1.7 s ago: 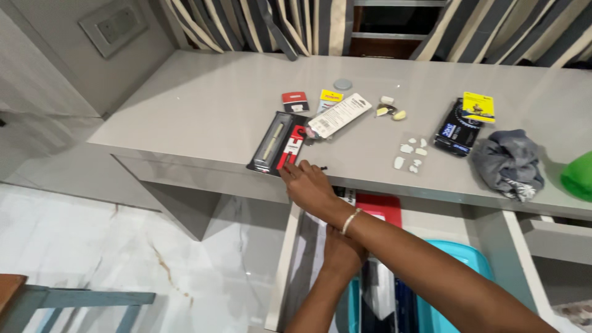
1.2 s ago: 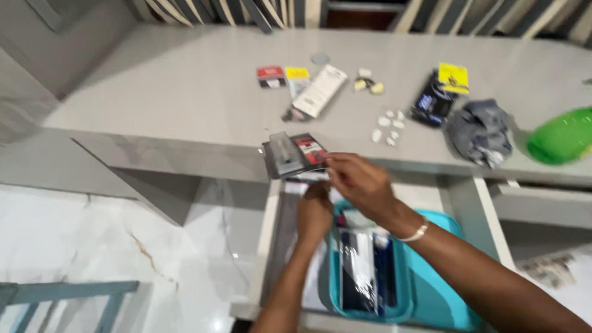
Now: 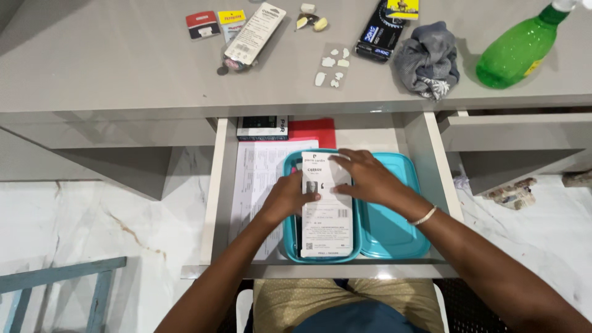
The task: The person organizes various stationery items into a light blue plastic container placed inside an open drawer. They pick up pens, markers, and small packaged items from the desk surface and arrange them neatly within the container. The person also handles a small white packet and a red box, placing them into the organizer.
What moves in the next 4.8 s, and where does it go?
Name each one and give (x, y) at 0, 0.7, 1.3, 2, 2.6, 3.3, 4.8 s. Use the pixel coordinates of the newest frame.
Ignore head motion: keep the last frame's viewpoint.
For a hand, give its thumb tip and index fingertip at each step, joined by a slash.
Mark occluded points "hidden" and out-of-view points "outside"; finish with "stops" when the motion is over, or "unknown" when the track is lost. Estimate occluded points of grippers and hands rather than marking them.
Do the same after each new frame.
Pierre Cardin pen pack: (327, 205) (327, 204) (329, 208) (325, 205) (323, 203) (329, 205) (343, 191)
left hand: (318, 199)/(308, 190) (317, 195)/(300, 185) (310, 214)/(300, 174) (321, 228)/(312, 178) (327, 244)/(314, 181) (331, 215)/(312, 179) (352, 263)/(342, 273)
right hand: (336, 193)/(333, 157) (346, 168)/(339, 157) (331, 173)/(325, 160) (325, 223)/(326, 163) (328, 230)/(317, 171) (335, 221)/(317, 171) (354, 197)/(348, 167)

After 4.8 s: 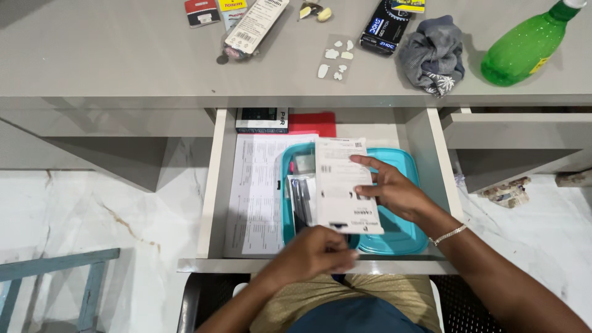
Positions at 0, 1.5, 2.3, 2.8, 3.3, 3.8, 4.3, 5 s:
Pierre Cardin pen pack: (345, 185) (310, 196) (278, 187) (284, 189) (293, 193) (310, 203) stops
small blue glue bottle: hidden hidden hidden hidden (345, 192) (342, 220) (340, 210) (343, 206)
left hand: (353, 257)/(343, 268) (288, 175)/(276, 144) (270, 162)/(271, 142) (276, 167)/(278, 147) (275, 167)/(275, 147) (295, 177)/(289, 153) (313, 231)/(308, 166) (311, 242)/(307, 177)
right hand: (356, 191)/(350, 160) (323, 212)/(321, 160) (339, 200)/(336, 187) (334, 195)/(340, 182) (347, 208)/(364, 192) (338, 247)/(362, 228) (342, 252)/(337, 194) (338, 226)/(338, 179)

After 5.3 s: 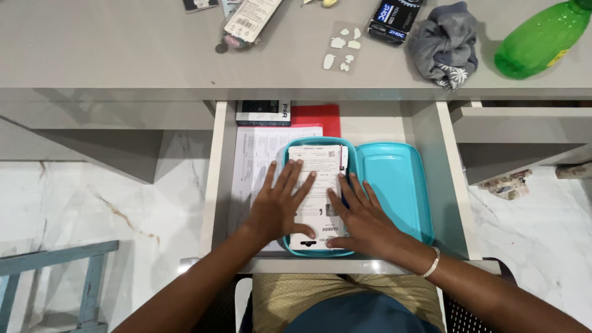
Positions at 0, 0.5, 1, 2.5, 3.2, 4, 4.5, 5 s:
Camlin mechanical pencil pack: (253, 17) (253, 17) (253, 17) (253, 17) outside (304, 199) (335, 182) (309, 202)
left hand: (317, 239)/(312, 173) (298, 253)/(306, 184) (343, 210)/(349, 171) (345, 202)/(344, 165) (348, 208)/(346, 175) (299, 175)/(296, 142) (302, 181)/(302, 146) (297, 171)/(299, 145)
right hand: (327, 247)/(328, 188) (329, 252)/(327, 190) (345, 233)/(346, 191) (314, 104)/(315, 77) (259, 14)/(262, 6) (315, 229)/(309, 211) (343, 223)/(345, 217) (315, 247)/(305, 203)

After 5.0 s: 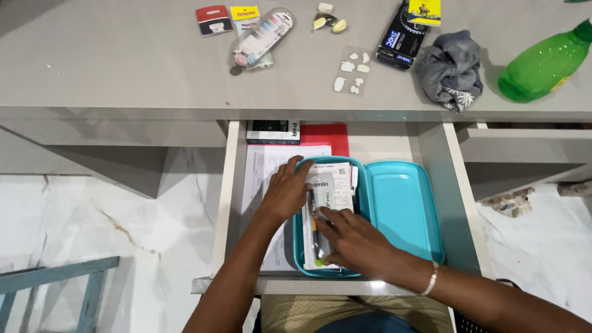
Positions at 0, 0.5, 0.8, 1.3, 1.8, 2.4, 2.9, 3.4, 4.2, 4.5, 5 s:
clear oval pen case: (263, 38) (263, 38) (263, 38) (266, 30) (344, 207) (353, 204) (358, 202) (352, 207) (339, 206) (340, 216) (337, 208)
white packet with yellow header: (246, 22) (246, 22) (246, 22) (246, 22) (246, 22) (246, 22) (246, 22) (246, 22) (246, 22) (246, 22) (272, 50)
left hand: (308, 187)/(310, 161) (325, 209)/(313, 163) (328, 214)/(316, 165) (332, 208)/(319, 162) (324, 189)/(314, 160) (329, 208)/(316, 161) (331, 208)/(316, 162) (329, 206)/(315, 161) (332, 197)/(313, 161) (313, 130)/(293, 100) (297, 115)/(288, 82)
right hand: (328, 265)/(318, 219) (316, 269)/(308, 221) (282, 120)/(281, 83) (266, 51)/(263, 41) (357, 266)/(350, 247) (344, 251)/(356, 229) (351, 251)/(355, 201) (361, 251)/(357, 211) (343, 265)/(336, 221) (340, 253)/(338, 221) (353, 253)/(356, 219)

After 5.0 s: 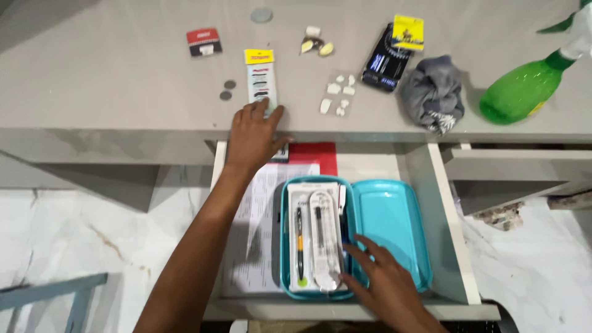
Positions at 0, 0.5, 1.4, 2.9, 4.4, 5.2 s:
clear oval pen case: (325, 240) (325, 240) (319, 246) (322, 255) stops
white packet with yellow header: (262, 81) (382, 206) (341, 228) (340, 224) (346, 225) (346, 239)
clear sticker sheet: (338, 94) (338, 94) (338, 94) (338, 94) (338, 94) (359, 178)
left hand: (288, 142)/(278, 110) (379, 260)/(366, 239) (335, 282)/(329, 227) (349, 246)/(347, 202) (352, 240)/(358, 214) (304, 186)/(301, 169)
right hand: (344, 280)/(347, 244) (386, 219)/(389, 189) (339, 262)/(340, 229) (347, 283)/(347, 266) (354, 263)/(350, 254) (368, 180)/(360, 170)

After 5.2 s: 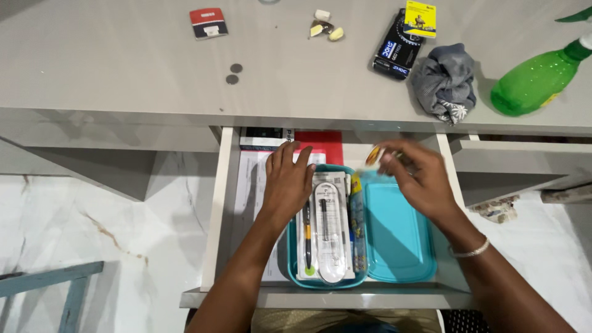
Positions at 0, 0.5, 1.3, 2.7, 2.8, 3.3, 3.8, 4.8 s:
clear oval pen case: (329, 232) (327, 232) (326, 232) (326, 227) (326, 227) (327, 227) (328, 232) (328, 218)
white packet with yellow header: (358, 222) (358, 222) (358, 222) (357, 208) stops
clear sticker sheet: (374, 159) (355, 217) (362, 216) (355, 232) (355, 232) (358, 227) hidden hidden
left hand: (312, 167)/(309, 149) (328, 183)/(321, 158) (329, 205)/(322, 181) (329, 204)/(321, 177) (329, 205)/(320, 178) (331, 203)/(321, 178) (334, 190)/(324, 165) (234, 45)/(228, 31)
right hand: (383, 161)/(375, 151) (357, 197)/(354, 178) (370, 222)/(370, 208) (357, 242)/(353, 227) (359, 238)/(356, 224) (355, 254)/(355, 247) (353, 249)/(350, 231) (347, 232)/(351, 218)

